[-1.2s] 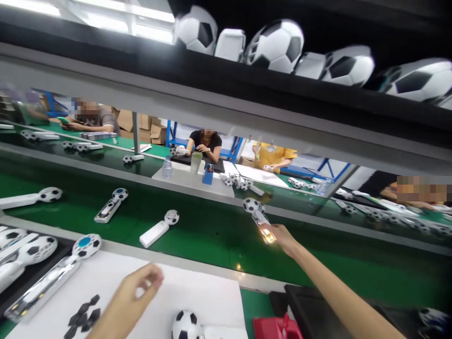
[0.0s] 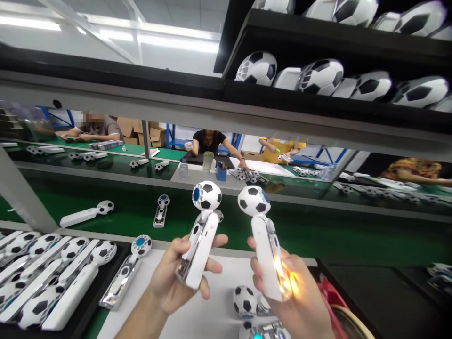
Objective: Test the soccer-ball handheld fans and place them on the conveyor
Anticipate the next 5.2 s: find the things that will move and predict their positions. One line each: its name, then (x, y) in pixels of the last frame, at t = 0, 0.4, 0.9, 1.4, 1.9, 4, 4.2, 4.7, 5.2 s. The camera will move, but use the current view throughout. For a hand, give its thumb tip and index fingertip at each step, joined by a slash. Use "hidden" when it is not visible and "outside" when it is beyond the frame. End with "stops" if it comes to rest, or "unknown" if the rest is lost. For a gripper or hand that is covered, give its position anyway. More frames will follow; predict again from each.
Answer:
soccer-ball fan with glowing amber lights: (265, 243) (242, 243) (241, 239) (244, 242) (244, 241) (241, 222) (241, 223) (306, 235) (306, 235)
soccer-ball handheld fan: (201, 235) (202, 232) (207, 230) (207, 233) (205, 232) (166, 230) (178, 231) (236, 224) (421, 271)
soccer-ball handheld fan: (162, 210) (162, 210) (162, 210) (162, 210) (162, 210) (162, 210) (162, 210) (203, 218) (230, 223)
left hand: (194, 238)/(211, 237) (209, 247)/(196, 210) (216, 249)/(199, 213) (215, 243)/(203, 217) (214, 241)/(206, 219) (189, 212)/(179, 215) (200, 212)/(192, 218) (259, 208)/(243, 210) (265, 218)/(255, 208)
right hand: (275, 252)/(258, 240) (240, 255)/(238, 226) (238, 245)/(237, 218) (242, 240)/(239, 220) (242, 240)/(236, 219) (235, 209)/(236, 209) (226, 209)/(227, 205) (237, 246)/(227, 217) (409, 295)/(386, 258)

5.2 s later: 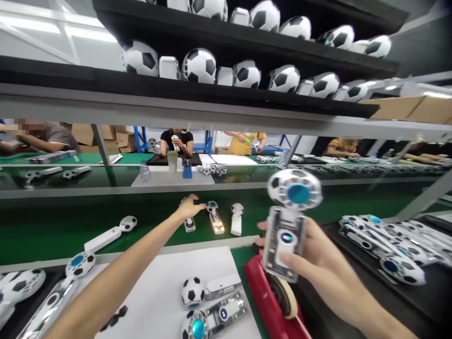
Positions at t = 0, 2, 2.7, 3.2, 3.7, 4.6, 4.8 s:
soccer-ball handheld fan: (290, 226) (373, 232) hidden hidden hidden hidden hidden
soccer-ball handheld fan: (189, 218) hidden hidden (108, 265) (101, 245) (111, 231) (107, 231)
soccer-ball handheld fan: (237, 218) (237, 218) (264, 210) (235, 215) (196, 230) (182, 226) (178, 227)
right hand: (278, 247)/(275, 221) (314, 214)/(318, 209) (258, 199)/(258, 201) (232, 231)/(216, 208) (151, 252)/(167, 218) (154, 235)/(169, 209) (153, 235)/(168, 210)

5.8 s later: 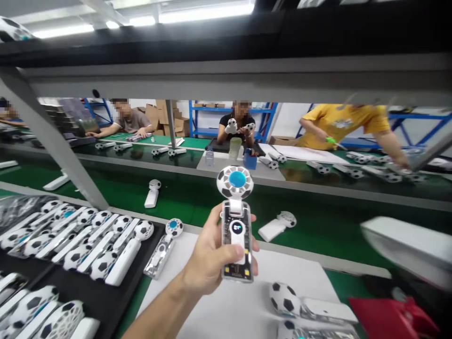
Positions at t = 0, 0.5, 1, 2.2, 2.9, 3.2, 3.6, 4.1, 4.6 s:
soccer-ball handheld fan: (237, 224) (228, 218) (223, 209) (211, 214) (208, 223) (223, 231) (243, 213) (254, 218) (254, 218)
soccer-ball handheld fan: (153, 193) (153, 193) (153, 193) (153, 193) (153, 193) (153, 193) (153, 193) (207, 200) (223, 195)
soccer-ball handheld fan: (277, 226) (277, 226) (277, 226) (277, 226) (277, 226) (277, 226) (277, 226) (387, 242) (340, 204)
left hand: (252, 246)/(242, 212) (243, 240)/(238, 208) (235, 229)/(231, 202) (226, 211)/(219, 205) (225, 215)/(216, 211) (237, 220)/(227, 215) (247, 200)/(243, 197) (215, 209)/(208, 199) (219, 188)/(220, 192)

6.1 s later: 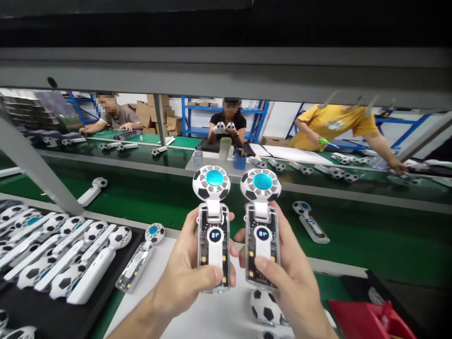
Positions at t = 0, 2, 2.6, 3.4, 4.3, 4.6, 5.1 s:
soccer-ball handheld fan: (213, 227) (20, 287) (188, 289) (241, 286) (234, 239) (251, 263) (254, 291)
soccer-ball handheld fan: (261, 227) (245, 209) (304, 257) stops
left hand: (228, 266)/(223, 216) (138, 235)/(124, 231) (224, 235)/(219, 244) (251, 235)/(239, 238) (243, 227)/(228, 208) (255, 245)/(236, 220) (259, 266)/(241, 238)
right hand: (263, 246)/(268, 205) (239, 201)/(241, 202) (199, 296)/(196, 258) (222, 295)/(216, 258) (220, 269)/(214, 246) (223, 297)/(220, 274) (222, 325)/(219, 295)

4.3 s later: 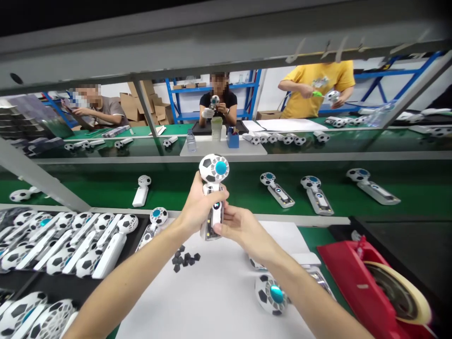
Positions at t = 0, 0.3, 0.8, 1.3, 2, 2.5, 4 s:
soccer-ball handheld fan: (214, 196) (217, 201) (218, 217) (218, 204) (239, 186) (244, 180) (280, 199)
soccer-ball handheld fan: (142, 190) (142, 190) (142, 190) (142, 190) (167, 189) (164, 185) (247, 258)
left hand: (230, 192)/(216, 179) (237, 201)/(219, 184) (241, 217)/(225, 199) (237, 199)/(222, 188) (178, 185)/(175, 185) (170, 181)/(171, 185) (256, 295)/(238, 226)
right hand: (211, 227)/(207, 213) (213, 245)/(210, 230) (213, 263)/(211, 245) (217, 239)/(209, 222) (238, 196)/(236, 196) (252, 191)/(244, 191) (244, 262)/(231, 234)

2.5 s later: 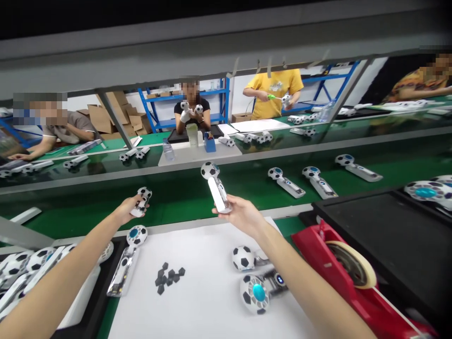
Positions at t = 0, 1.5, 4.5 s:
soccer-ball handheld fan: (215, 186) (309, 201) (309, 201)
soccer-ball handheld fan: (141, 202) (211, 273) (181, 198)
soccer-ball handheld fan: (267, 288) (267, 288) (272, 322)
left hand: (146, 196)/(148, 200) (223, 306)/(207, 236) (191, 188)/(185, 184)
right hand: (224, 196)/(218, 196) (210, 275)/(200, 246) outside/(281, 331)

